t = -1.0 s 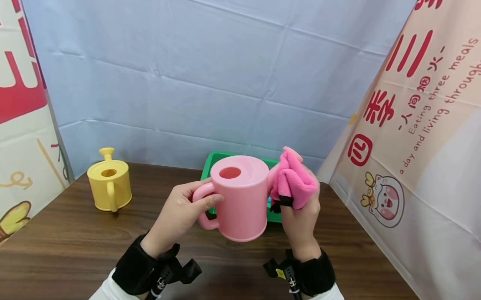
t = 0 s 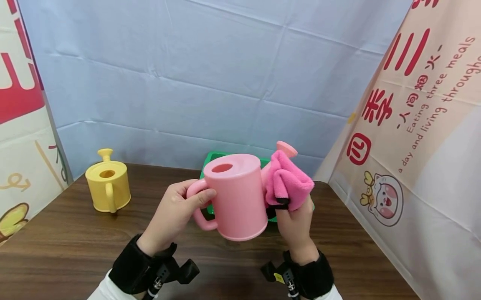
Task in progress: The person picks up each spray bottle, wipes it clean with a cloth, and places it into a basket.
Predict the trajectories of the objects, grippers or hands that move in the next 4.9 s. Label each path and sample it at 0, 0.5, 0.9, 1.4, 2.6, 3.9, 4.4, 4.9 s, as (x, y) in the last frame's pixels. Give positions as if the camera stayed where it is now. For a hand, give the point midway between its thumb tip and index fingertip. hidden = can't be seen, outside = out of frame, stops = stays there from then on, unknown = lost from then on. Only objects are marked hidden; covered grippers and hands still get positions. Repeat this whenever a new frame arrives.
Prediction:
pink watering can: (237, 197) (232, 192) (242, 202) (237, 188) (243, 192) (250, 186) (246, 185) (245, 187)
pink cloth with black trim: (288, 182) (277, 185) (299, 179) (281, 186) (329, 176) (328, 179) (334, 191) (322, 179)
left hand: (219, 196) (219, 192) (230, 197) (223, 206) (227, 220) (237, 195) (223, 180) (223, 203)
right hand: (282, 188) (276, 188) (299, 176) (277, 185) (321, 174) (315, 177) (319, 177) (312, 177)

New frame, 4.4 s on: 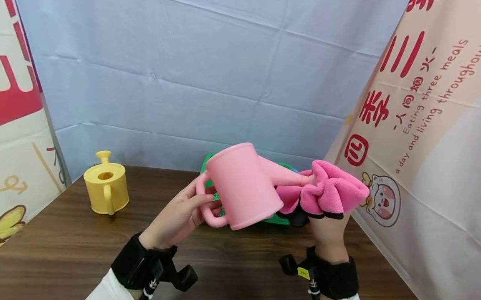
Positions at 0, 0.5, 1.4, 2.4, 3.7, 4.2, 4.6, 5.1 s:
pink watering can: (244, 186) (243, 187) (228, 175) (223, 167) (238, 181) (232, 173) (241, 175) (252, 190)
pink cloth with black trim: (331, 191) (319, 179) (252, 190) (242, 190) (277, 185) (253, 193) (272, 192) (293, 183)
left hand: (221, 181) (221, 204) (228, 186) (222, 178) (226, 186) (226, 187) (230, 193) (232, 196)
right hand: (317, 177) (309, 178) (251, 194) (244, 193) (268, 197) (252, 189) (253, 193) (286, 188)

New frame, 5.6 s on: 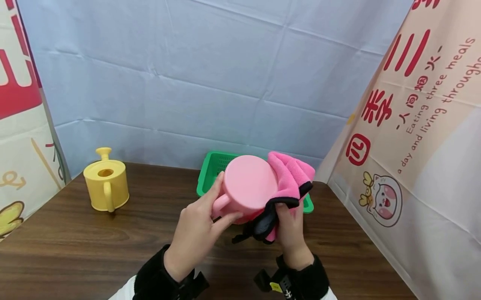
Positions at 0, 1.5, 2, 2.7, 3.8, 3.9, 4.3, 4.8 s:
pink watering can: (249, 187) (240, 179) (247, 187) (244, 187) (239, 171) (241, 171) (242, 177) (254, 187)
pink cloth with black trim: (289, 183) (272, 194) (286, 183) (283, 184) (254, 197) (256, 197) (274, 193) (296, 189)
left hand: (238, 195) (229, 189) (232, 191) (230, 190) (232, 195) stops
right hand: (280, 186) (258, 202) (277, 188) (271, 188) (259, 191) (261, 190) (263, 194) (286, 191)

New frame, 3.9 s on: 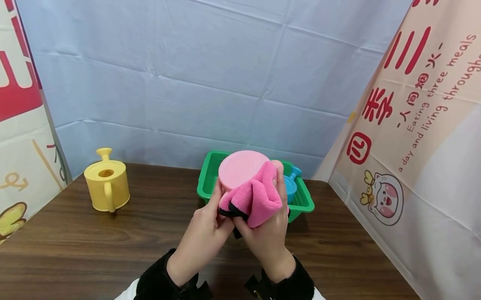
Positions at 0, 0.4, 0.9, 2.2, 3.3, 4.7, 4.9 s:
pink watering can: (240, 171) (242, 176) (254, 187) (237, 191) (243, 197) (234, 173) (234, 173)
pink cloth with black trim: (256, 197) (274, 192) (296, 188) (269, 190) (283, 186) stops
left hand: (234, 195) (233, 195) (234, 195) (248, 201) (248, 203) (213, 176) (214, 177)
right hand: (261, 189) (263, 193) (286, 190) (268, 190) (281, 185) (267, 189) (266, 191)

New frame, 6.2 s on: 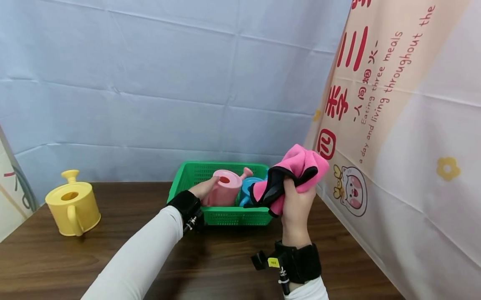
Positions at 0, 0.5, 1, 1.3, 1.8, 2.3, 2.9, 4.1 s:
pink cloth with black trim: (292, 175) (281, 175) (250, 184) (239, 188) (231, 191) (227, 193) (209, 194) (201, 198)
yellow watering can: (74, 208) (74, 208) (74, 208) (74, 208) (70, 208) (94, 186) (192, 184) (185, 181)
left hand: (226, 179) (219, 194) (185, 186) (128, 181) (69, 201) (91, 194) (187, 197) (185, 199)
right hand: (293, 171) (282, 171) (251, 181) (241, 190) (230, 191) (228, 193) (213, 190) (206, 196)

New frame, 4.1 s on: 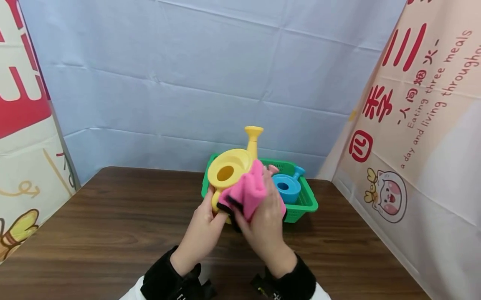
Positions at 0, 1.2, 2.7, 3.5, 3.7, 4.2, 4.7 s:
pink cloth with black trim: (248, 191) (283, 187) (279, 189) (257, 193) (263, 191) (271, 191) (271, 193)
yellow watering can: (230, 172) (248, 191) (234, 177) (226, 170) (228, 174) (235, 186) (238, 190)
left hand: (229, 190) (237, 202) (229, 189) (227, 188) (229, 191) (231, 198) (232, 198)
right hand: (253, 189) (280, 181) (278, 186) (257, 192) (259, 194) (266, 190) (268, 188)

